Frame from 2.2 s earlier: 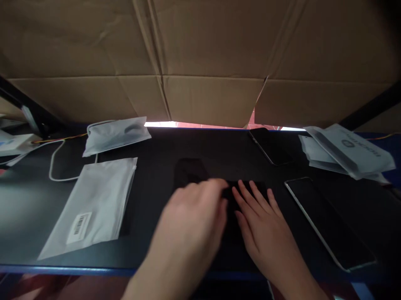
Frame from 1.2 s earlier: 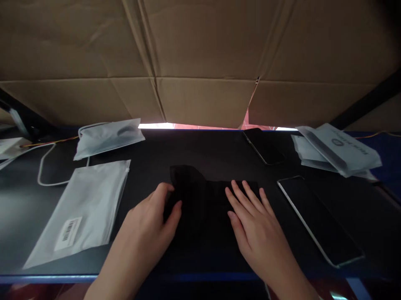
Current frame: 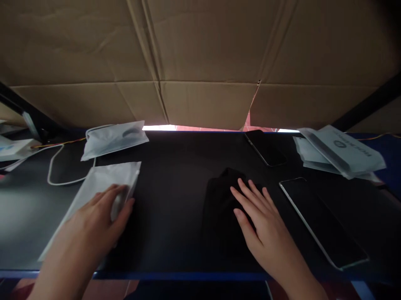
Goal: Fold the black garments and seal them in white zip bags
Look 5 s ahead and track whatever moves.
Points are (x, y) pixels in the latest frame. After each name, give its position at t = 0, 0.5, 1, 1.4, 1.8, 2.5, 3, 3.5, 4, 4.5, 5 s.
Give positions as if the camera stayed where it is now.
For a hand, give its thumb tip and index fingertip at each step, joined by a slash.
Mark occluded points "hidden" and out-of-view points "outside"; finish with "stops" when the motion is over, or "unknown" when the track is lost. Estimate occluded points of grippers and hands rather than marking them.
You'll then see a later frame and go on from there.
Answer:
black garment: (229, 213) (229, 213) (229, 213) (231, 231) (247, 200) (225, 206) (218, 217) (214, 217) (206, 214) (212, 214) (206, 217)
frosted white zip bag with barcode label: (99, 204) (179, 203) (179, 201) (175, 192) (177, 192) (188, 207) (174, 215) (189, 217) (192, 204) (193, 206) (194, 211)
left hand: (133, 198)/(128, 187) (169, 209)/(173, 208) (178, 210)/(181, 212) (170, 199)/(174, 202) (185, 201)/(183, 210) (197, 203)/(197, 215) (199, 213)/(198, 216) (207, 253)/(211, 196) (196, 233)/(205, 196) (214, 253)/(215, 197) (201, 232)/(207, 193)
right hand: (236, 210)/(230, 188) (202, 235)/(186, 226) (215, 218)/(200, 209) (217, 249)/(203, 216) (247, 210)/(239, 194) (208, 226)/(206, 223) (203, 258)/(195, 234) (201, 242)/(191, 236) (209, 229)/(195, 220) (191, 231)/(183, 201) (213, 253)/(198, 230)

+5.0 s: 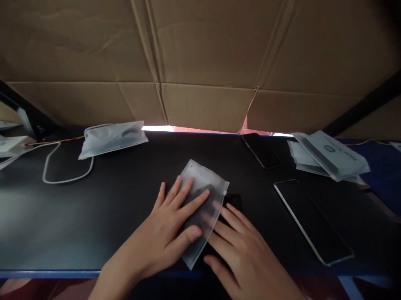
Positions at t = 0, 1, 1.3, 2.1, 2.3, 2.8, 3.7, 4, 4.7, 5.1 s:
black garment: (204, 217) (206, 204) (207, 205) (197, 207) (196, 208) (201, 208) (208, 204) (210, 195) stops
frosted white zip bag with barcode label: (193, 210) (190, 198) (194, 193) (189, 197) (186, 199) (184, 196) (196, 195) (200, 189) (202, 192) (204, 194)
left hand: (199, 230)/(205, 194) (197, 232)/(209, 238) (191, 233)/(198, 238) (183, 230)/(193, 230) (185, 236)/(201, 233) (187, 229)/(194, 234) (193, 228)/(195, 231) (192, 216)/(196, 225) (209, 219)/(215, 221) (194, 212)/(204, 224)
right hand: (210, 251)/(196, 229) (200, 241)/(189, 216) (192, 228)/(183, 200) (204, 241)/(179, 219) (209, 231)/(191, 204) (212, 240)/(209, 211) (239, 212)/(218, 201) (233, 204)/(225, 203) (241, 208)/(231, 204) (239, 210)/(232, 204)

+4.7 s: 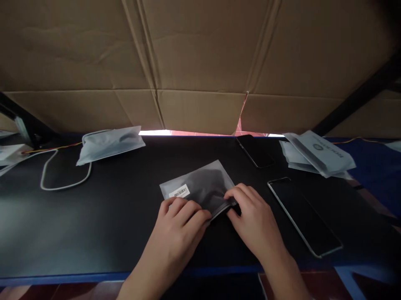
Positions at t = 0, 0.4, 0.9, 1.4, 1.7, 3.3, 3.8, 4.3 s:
black garment: (204, 192) (205, 193) (209, 231) (198, 212) (194, 237) hidden (195, 208) (191, 203)
frosted white zip bag with barcode label: (198, 192) (200, 194) (208, 215) (194, 204) (187, 214) hidden (182, 216) (184, 208)
left hand: (205, 217)/(211, 219) (191, 211)/(200, 222) (232, 193)/(231, 195) unknown
right hand: (236, 207)/(226, 203) (234, 208)/(227, 203) (235, 193)/(234, 199) (215, 213)/(218, 226) (219, 232)/(214, 242) (222, 216)/(218, 195) (224, 217)/(220, 198) (220, 233)/(208, 227)

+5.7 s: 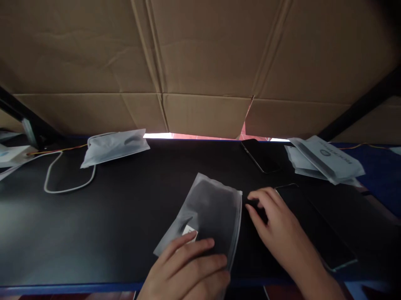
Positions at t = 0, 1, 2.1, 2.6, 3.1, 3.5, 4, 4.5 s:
black garment: (212, 221) (242, 212) (227, 219) (221, 220) (217, 235) (221, 231) (219, 231) (218, 231)
frosted white zip bag with barcode label: (204, 229) (140, 213) (122, 216) stops
left hand: (210, 295)/(231, 279) (137, 226)/(146, 199) (194, 211)/(189, 219) (192, 210)/(192, 195) unknown
right hand: (250, 205)/(246, 203) (257, 213)/(255, 202) (264, 218)/(256, 204) (265, 221)/(255, 204) (276, 204)/(275, 207) (254, 198)/(248, 185) (251, 224)/(245, 210) unknown

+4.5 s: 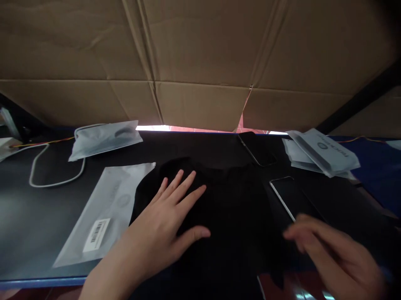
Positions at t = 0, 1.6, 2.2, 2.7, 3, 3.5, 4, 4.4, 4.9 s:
black garment: (210, 225) (212, 222) (188, 204) (202, 208) (200, 212) (231, 199) (228, 211) (220, 213) (221, 205)
left hand: (208, 226)/(208, 186) (194, 278)/(207, 254) (225, 215)/(237, 193) (172, 197)/(174, 179) (150, 196)/(138, 199) (246, 221)/(243, 198) (209, 203)/(205, 181) (183, 197)/(177, 209) (233, 212)/(226, 185)

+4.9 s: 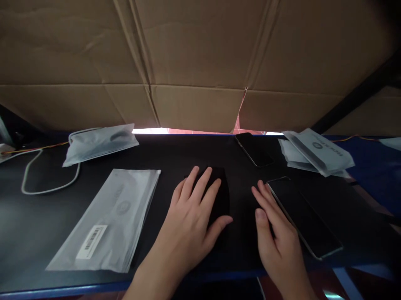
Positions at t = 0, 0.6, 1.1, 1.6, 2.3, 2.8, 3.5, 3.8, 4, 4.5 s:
black garment: (216, 208) (209, 212) (209, 212) (209, 212) (209, 212) (220, 213) (221, 202) (215, 211) (214, 216) (211, 226)
frosted white zip bag with barcode label: (112, 220) (112, 220) (158, 218) (172, 214) (170, 213) (175, 210) (175, 213) (170, 220) (172, 220) (176, 223)
left hand: (230, 215)/(222, 188) (165, 207)/(156, 179) (178, 205)/(179, 205) (166, 193)/(167, 197) (170, 186)/(176, 181) (182, 190)/(184, 201) (189, 191)/(193, 190) (188, 204)/(196, 187) (191, 214)/(198, 188) (188, 214)/(195, 184)
right hand: (255, 213)/(250, 188) (225, 221)/(218, 197) (228, 229)/(207, 210) (197, 236)/(185, 226) (203, 240)/(185, 227) (225, 251)/(209, 221) (204, 220)/(194, 200) (193, 249)/(184, 228) (203, 259)/(180, 244) (209, 246)/(183, 230)

